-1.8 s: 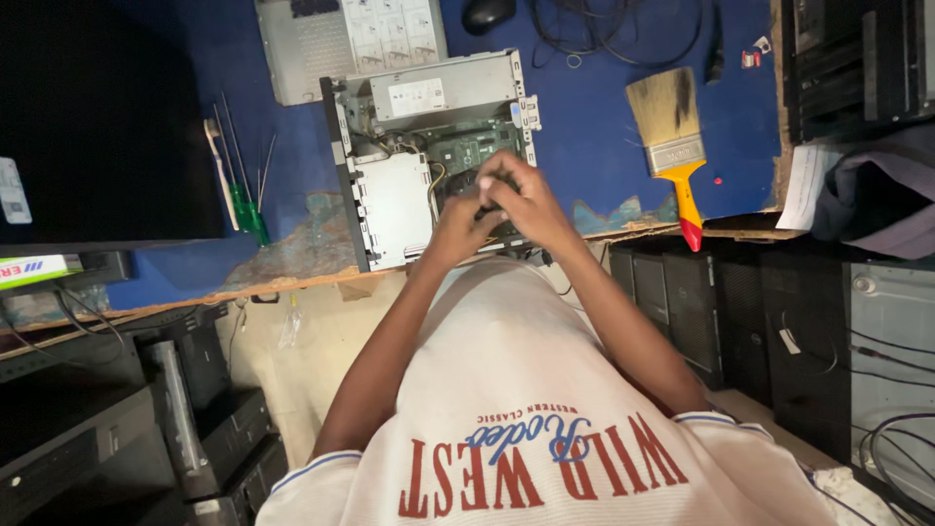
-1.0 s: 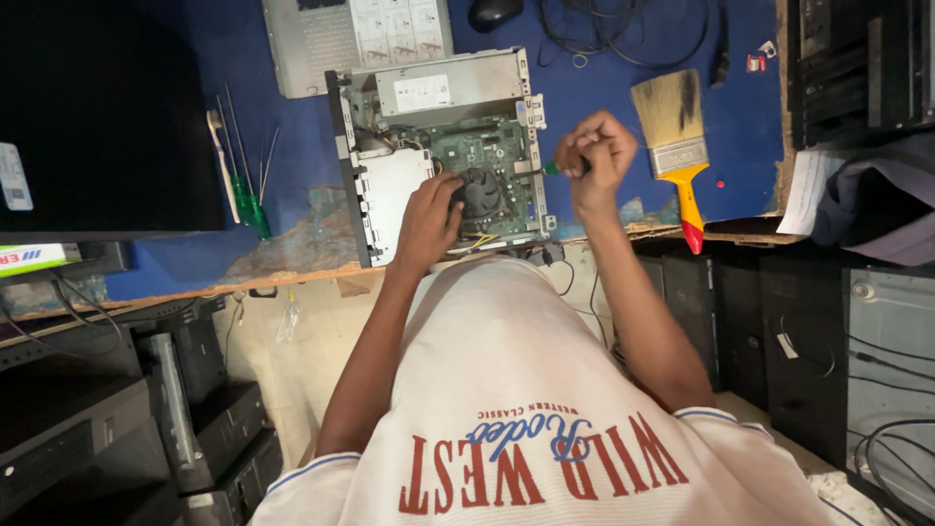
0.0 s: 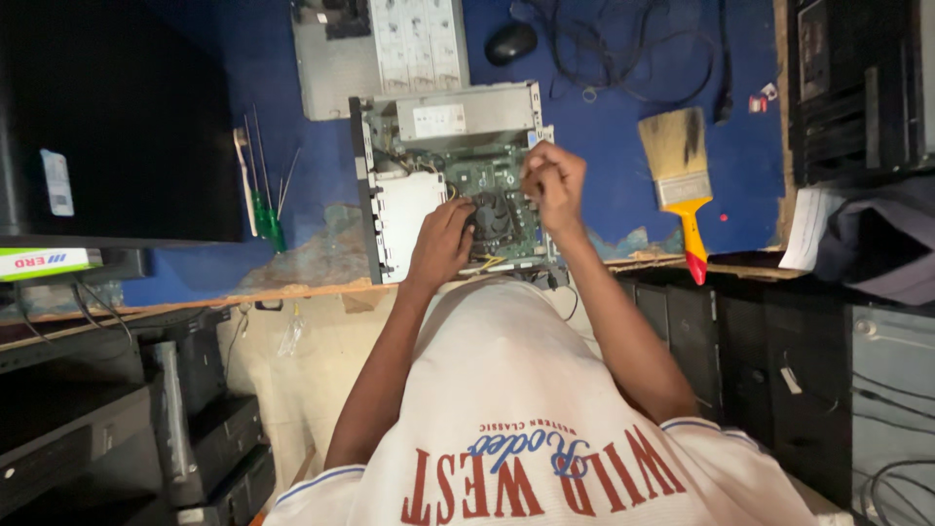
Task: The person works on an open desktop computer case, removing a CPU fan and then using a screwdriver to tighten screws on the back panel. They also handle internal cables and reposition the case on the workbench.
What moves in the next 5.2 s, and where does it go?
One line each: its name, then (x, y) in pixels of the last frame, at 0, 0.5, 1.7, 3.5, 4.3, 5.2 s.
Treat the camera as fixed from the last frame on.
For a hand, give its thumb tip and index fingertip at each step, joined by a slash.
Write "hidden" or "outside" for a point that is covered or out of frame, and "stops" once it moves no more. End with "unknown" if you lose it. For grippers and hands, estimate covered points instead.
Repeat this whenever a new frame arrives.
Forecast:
green-handled screwdriver: (532, 190) (494, 170) (509, 164) (527, 147) (518, 162) (518, 172)
left hand: (469, 230)/(471, 209) (504, 197)/(500, 187) (517, 196)/(514, 179) unknown
right hand: (538, 163)/(529, 174) (473, 154)/(456, 142) (490, 143)/(493, 153) (510, 134)/(509, 146) (501, 140)/(500, 147) (498, 150)/(503, 168)

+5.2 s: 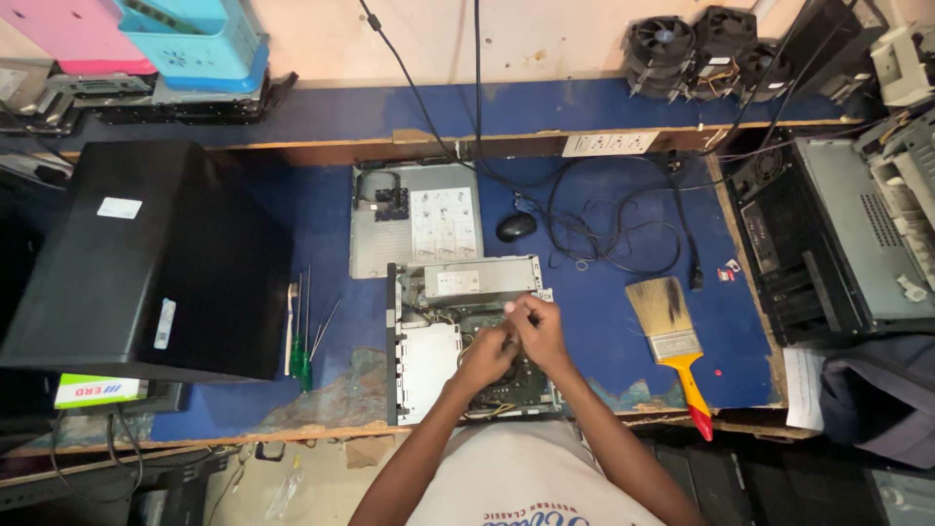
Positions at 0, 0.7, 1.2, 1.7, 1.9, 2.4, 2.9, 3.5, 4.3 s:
green-handled screwdriver: (526, 324) (530, 320) (529, 320) (521, 322) (524, 322) (531, 320) (520, 323) (521, 329) (505, 327)
left hand: (518, 345)/(516, 335) (520, 336)/(524, 307) (514, 343)/(522, 330) (515, 343)/(519, 325) (518, 330)/(522, 312) (519, 341)/(527, 321) (519, 341)/(522, 327) (522, 339)/(526, 326) (464, 359)/(454, 331)
right hand: (509, 306)/(513, 320) (515, 307)/(518, 308) (512, 306)/(517, 312) (501, 300)/(505, 308) (509, 305)/(513, 305) (516, 305)/(518, 312) (506, 300)/(510, 307) (524, 295)/(518, 306) (506, 285)/(506, 304)

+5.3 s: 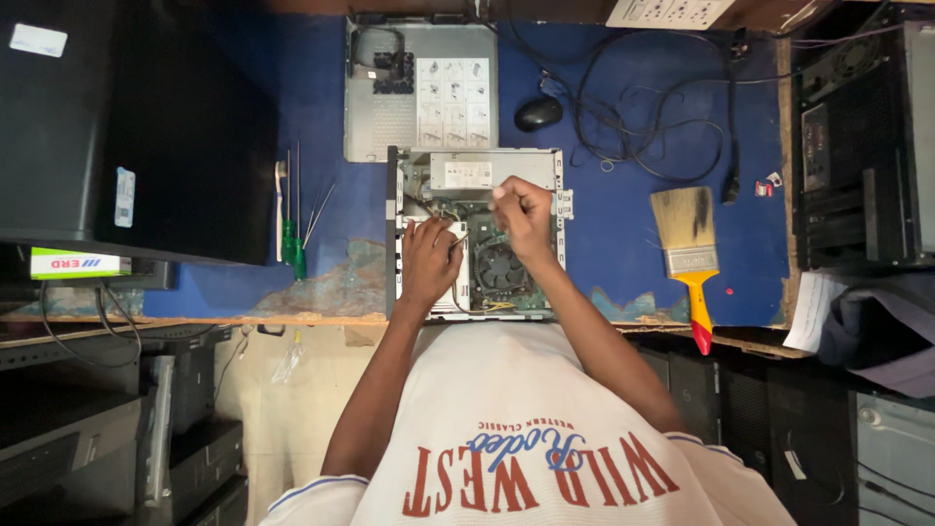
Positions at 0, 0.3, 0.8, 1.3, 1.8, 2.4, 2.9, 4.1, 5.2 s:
green-handled screwdriver: (501, 224) (477, 235) (470, 205) (468, 234) (467, 228) (477, 218) stops
left hand: (457, 248)/(453, 241) (477, 250)/(470, 228) (474, 235)/(464, 212) (480, 248)/(477, 235) (481, 243)/(479, 230) (484, 240)/(482, 222) (482, 232)/(477, 212) (485, 231)/(480, 208) (471, 235)/(469, 223)
right hand: (497, 191)/(496, 211) (456, 210)/(459, 226) (446, 189)/(440, 183) (445, 213)/(458, 228) (440, 214)/(449, 224) (450, 204)/(458, 210) (453, 208)/(457, 204) (463, 200)/(466, 191) (454, 204)/(462, 215)

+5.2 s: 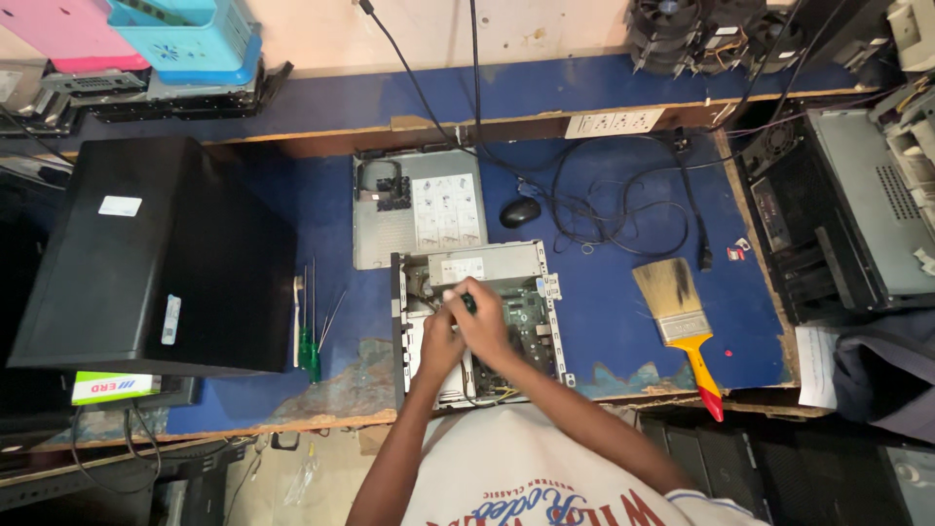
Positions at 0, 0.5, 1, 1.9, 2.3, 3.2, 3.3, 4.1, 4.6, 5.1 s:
green-handled screwdriver: (467, 305) (461, 317) (468, 319) (468, 307) (463, 324) (464, 322) (465, 332) (457, 332) (469, 314) (507, 353)
left hand: (466, 323)/(463, 311) (469, 326)/(467, 319) (472, 328)/(470, 314) (470, 322)/(466, 305) (473, 331)/(470, 320) (474, 331)/(473, 323) (476, 338)/(474, 325) (469, 338)/(466, 319) (478, 332)/(470, 314) (471, 374)/(460, 331)
right hand: (446, 297)/(454, 306) (455, 299)/(451, 305) (466, 305)/(463, 311) (460, 304)/(456, 303) (456, 314)/(457, 322) (448, 310)/(447, 315) (454, 302)/(449, 320) (437, 322)/(440, 330) (450, 309)/(450, 314) (509, 327)/(510, 345)

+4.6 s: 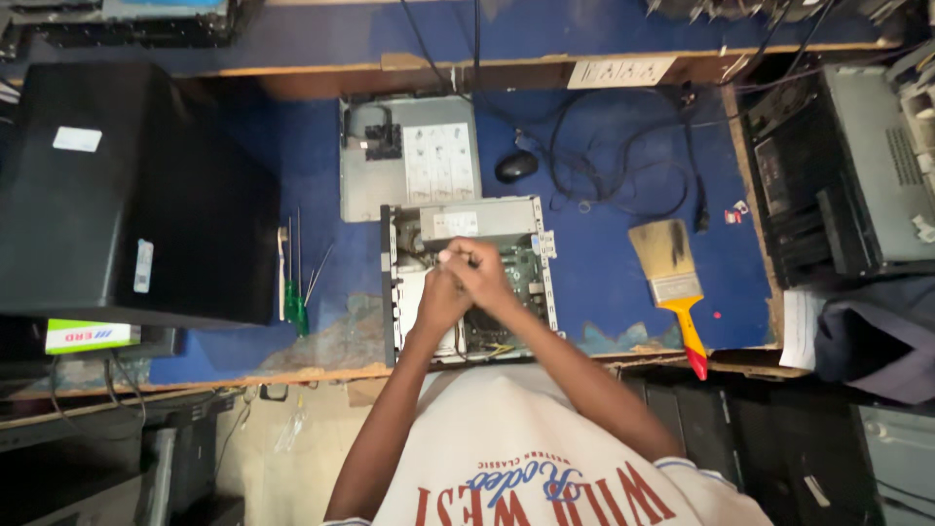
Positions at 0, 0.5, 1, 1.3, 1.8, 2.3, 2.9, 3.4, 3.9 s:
green-handled screwdriver: (467, 264) (506, 305) (498, 309) (472, 316) (469, 307) (470, 307) (472, 303) (474, 309) (471, 312)
left hand: (475, 283)/(468, 265) (467, 325)/(457, 282) (459, 326)/(458, 285) (465, 329)/(463, 297) (471, 325)/(468, 313) (475, 333)/(478, 323) (478, 325)/(475, 306) (479, 332)/(479, 320) (481, 331)/(480, 323)
right hand: (447, 258)/(447, 264) (509, 279)/(509, 297) (493, 293)/(493, 308) (452, 311)/(458, 320) (445, 303)/(445, 308) (446, 307)/(446, 309) (448, 301)/(444, 290) (448, 303)/(442, 294) (462, 305)/(450, 301)

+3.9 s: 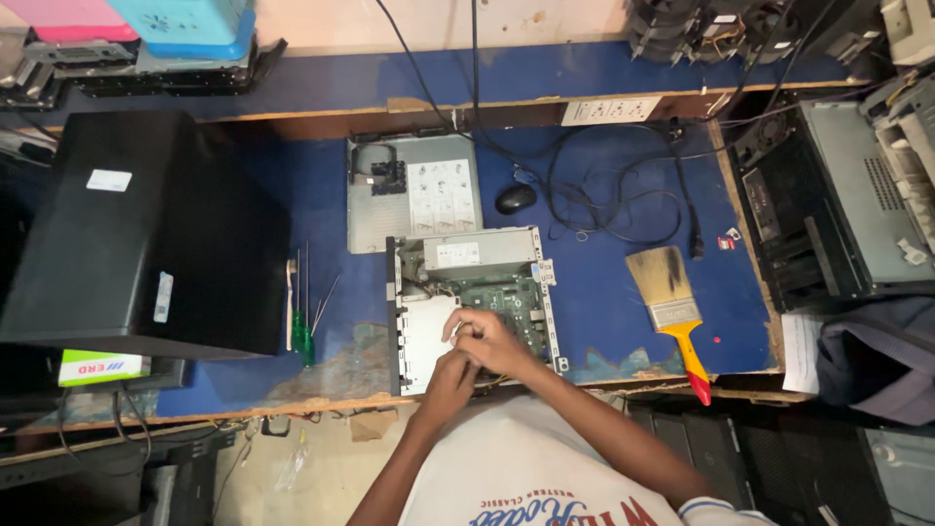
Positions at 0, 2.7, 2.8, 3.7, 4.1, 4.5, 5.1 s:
green-handled screwdriver: (470, 346) (471, 368) (472, 373) (475, 341) (468, 339) (468, 337) (471, 344)
left hand: (480, 365)/(479, 357) (490, 372)/(466, 354) (490, 372)/(465, 350) (474, 356)/(470, 330) (476, 363)/(479, 342) stops
right hand: (461, 339)/(449, 335) outside/(774, 444) (570, 346)/(554, 320) (452, 340)/(455, 339) stops

